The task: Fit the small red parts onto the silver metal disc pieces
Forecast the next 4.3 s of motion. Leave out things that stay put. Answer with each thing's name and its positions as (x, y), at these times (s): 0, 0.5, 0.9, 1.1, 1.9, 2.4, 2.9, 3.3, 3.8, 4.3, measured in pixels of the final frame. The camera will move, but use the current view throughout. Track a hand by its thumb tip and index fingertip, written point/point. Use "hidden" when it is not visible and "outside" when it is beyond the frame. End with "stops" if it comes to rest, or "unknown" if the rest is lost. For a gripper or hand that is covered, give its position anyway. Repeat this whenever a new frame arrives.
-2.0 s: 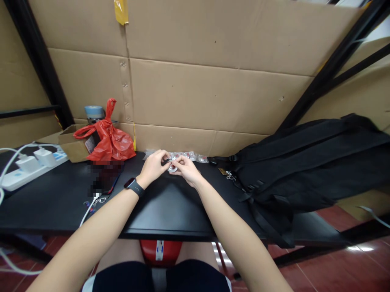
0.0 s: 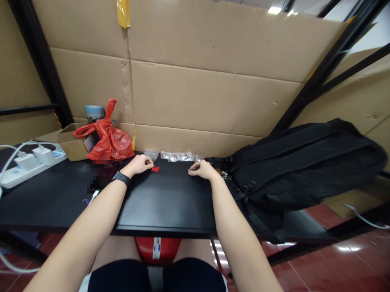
small clear plastic bag: (199, 158) (199, 158) (199, 158) (199, 158) (198, 161) (186, 161) (174, 169) (175, 170) (176, 178) (173, 180)
left hand: (154, 166)/(153, 168) (158, 174)/(160, 167) (155, 171)/(157, 168) (156, 172)/(158, 168) (156, 172)/(158, 168) (162, 168)/(165, 159) (172, 175)/(173, 164) (172, 174)/(175, 161) (173, 181)/(176, 165) (173, 176)/(177, 158)
right hand: (190, 174)/(190, 171) (195, 165)/(195, 162) (197, 168)/(197, 163) (197, 168)/(198, 162) (201, 166)/(200, 162) (185, 160)/(185, 158) (172, 170)/(172, 169) (173, 172)/(174, 169) (174, 176)/(175, 172) (176, 182)/(174, 172)

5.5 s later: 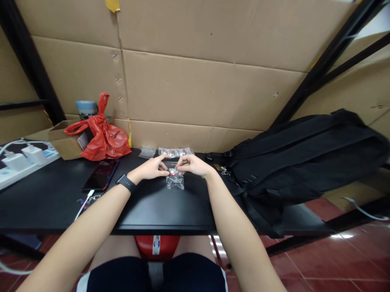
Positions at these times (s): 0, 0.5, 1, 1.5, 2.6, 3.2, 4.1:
silver metal disc: hidden (174, 186) (174, 186) (174, 186) (174, 186) (173, 186) (170, 160)
small clear plastic bag: (175, 178) (175, 171) (172, 161) (175, 158) (151, 146) (153, 147) (146, 149)
left hand: (171, 175)/(173, 159) (170, 170)/(170, 166) (167, 160)/(167, 161) (166, 168)/(175, 167) (150, 151)/(152, 148) (152, 151)/(153, 144) (165, 162)/(165, 161)
right hand: (176, 171)/(178, 169) (178, 165)/(180, 164) (176, 164)/(175, 158) (172, 163)/(173, 155) (173, 164)/(172, 159) (177, 190)/(169, 183) (171, 162)/(172, 164)

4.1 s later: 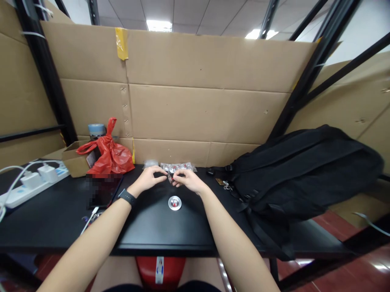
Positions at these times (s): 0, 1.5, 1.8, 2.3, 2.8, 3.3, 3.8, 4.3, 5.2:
silver metal disc: (171, 176) (172, 172) (173, 172) (172, 171) (174, 172) (186, 176) (192, 183) (191, 183) hidden
silver metal disc: (175, 203) (175, 203) (175, 203) (175, 203) (175, 203) (175, 203) (175, 203) (179, 201) (186, 176)
small red part: hidden (171, 172) (171, 172) (169, 171) (169, 173) (157, 176) (156, 180) hidden hidden
small red part: (175, 204) (175, 204) (175, 204) (175, 204) (175, 204) (175, 204) (175, 204) (179, 201) (159, 179)
left hand: (167, 178)/(167, 177) (170, 172)/(171, 172) (170, 173)/(170, 174) (168, 173)/(169, 173) (169, 175)/(169, 173) (156, 176)/(155, 176) (156, 182)/(156, 179) (178, 201)/(177, 203) (157, 179)/(156, 181)
right hand: (172, 178)/(174, 180) (170, 176)/(173, 175) (170, 177)/(174, 176) (168, 181)/(171, 168) (168, 179)/(172, 169) (182, 181)/(184, 174) (190, 188)/(191, 180) (186, 180)/(187, 176) (184, 181)/(184, 173)

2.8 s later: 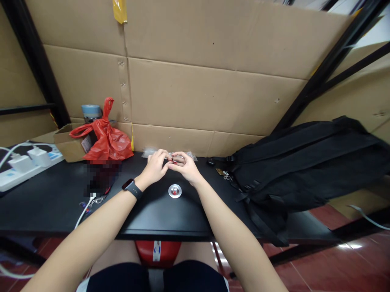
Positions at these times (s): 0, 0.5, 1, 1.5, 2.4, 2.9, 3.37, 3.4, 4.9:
silver metal disc: (175, 160) (186, 164) (192, 171) (191, 172) hidden hidden hidden hidden hidden
silver metal disc: (175, 191) (175, 191) (175, 191) (181, 190) (188, 165) (192, 171) hidden hidden hidden
small red part: (170, 161) (156, 164) (155, 168) hidden hidden hidden hidden hidden hidden
small red part: (175, 192) (175, 192) (175, 192) (179, 190) (159, 167) (153, 169) hidden hidden hidden
left hand: (169, 163)/(170, 161) (155, 164)/(154, 163) (156, 169)/(155, 167) (178, 189)/(177, 191) (157, 167)/(156, 169) (152, 167)/(151, 169) (161, 168)/(162, 167) (162, 168)/(163, 167) (163, 167)/(165, 166)
right hand: (169, 167)/(172, 157) (182, 170)/(185, 163) (190, 176)/(190, 169) (186, 169)/(187, 165) (184, 169)/(184, 161) (191, 176)/(190, 169) (182, 166)/(183, 162) (180, 166)/(180, 162) (172, 170)/(171, 170)

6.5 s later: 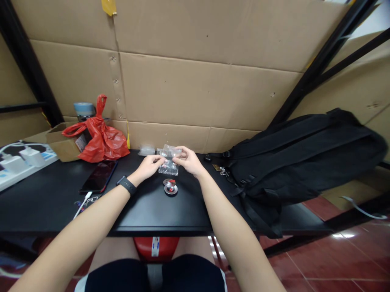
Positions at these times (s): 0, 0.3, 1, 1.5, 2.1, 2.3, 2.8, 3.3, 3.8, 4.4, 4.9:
silver metal disc: (169, 184) (169, 184) (169, 184) (169, 184) (169, 184) (171, 183) (169, 182) (167, 161) (168, 159) (189, 159) (189, 167)
small clear plastic bag: (170, 160) (170, 157) (166, 160) (144, 145) (149, 148) (150, 148) (148, 150) stops
small red part: hidden hidden hidden hidden hidden hidden hidden (165, 162) (165, 160) (151, 161) (150, 165)
left hand: (167, 159)/(167, 164) (164, 159)/(164, 165) (167, 175)/(170, 163) (146, 154)/(149, 154) (150, 154)/(150, 153) (151, 155)/(151, 154) (147, 155)/(148, 153) (163, 163)/(164, 162) (162, 160)/(163, 161) (149, 160)/(148, 160) (149, 163)/(149, 164)
right hand: (172, 160)/(174, 150) (174, 157)/(179, 148) (170, 161)/(169, 154) (172, 157)/(173, 149) (172, 166)/(169, 159) (174, 185)/(166, 178) (172, 181)/(170, 180) (164, 165)/(166, 164) (162, 166)/(166, 161) (182, 164)/(185, 158) (187, 173)/(187, 166)

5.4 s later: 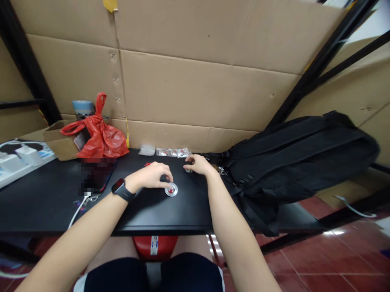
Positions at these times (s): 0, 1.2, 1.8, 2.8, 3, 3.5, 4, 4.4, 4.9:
silver metal disc: (171, 190) (171, 164) (187, 159) (189, 167) (189, 167) (190, 168) hidden hidden hidden
small clear plastic bag with discs: (161, 152) (161, 152) (161, 152) (161, 152) (161, 152) (161, 152) (162, 158) (165, 165) (170, 172)
small red part: (171, 191) (167, 164) (154, 164) (151, 167) (150, 166) hidden hidden hidden hidden
left hand: (172, 186)/(171, 184) (166, 163)/(166, 164) (152, 165)/(154, 165) (150, 169)/(152, 168) (151, 169)/(153, 168) (150, 163)/(153, 156) (152, 163)/(155, 158) (155, 165)/(157, 161) (166, 181)/(169, 158)
right hand: (185, 168)/(186, 163) (166, 173)/(164, 158) (180, 164)/(181, 156) (186, 172)/(186, 164) (179, 168)/(181, 161) (161, 163)/(163, 156) (166, 167)/(165, 161) (169, 167)/(167, 163) (169, 163)/(171, 167)

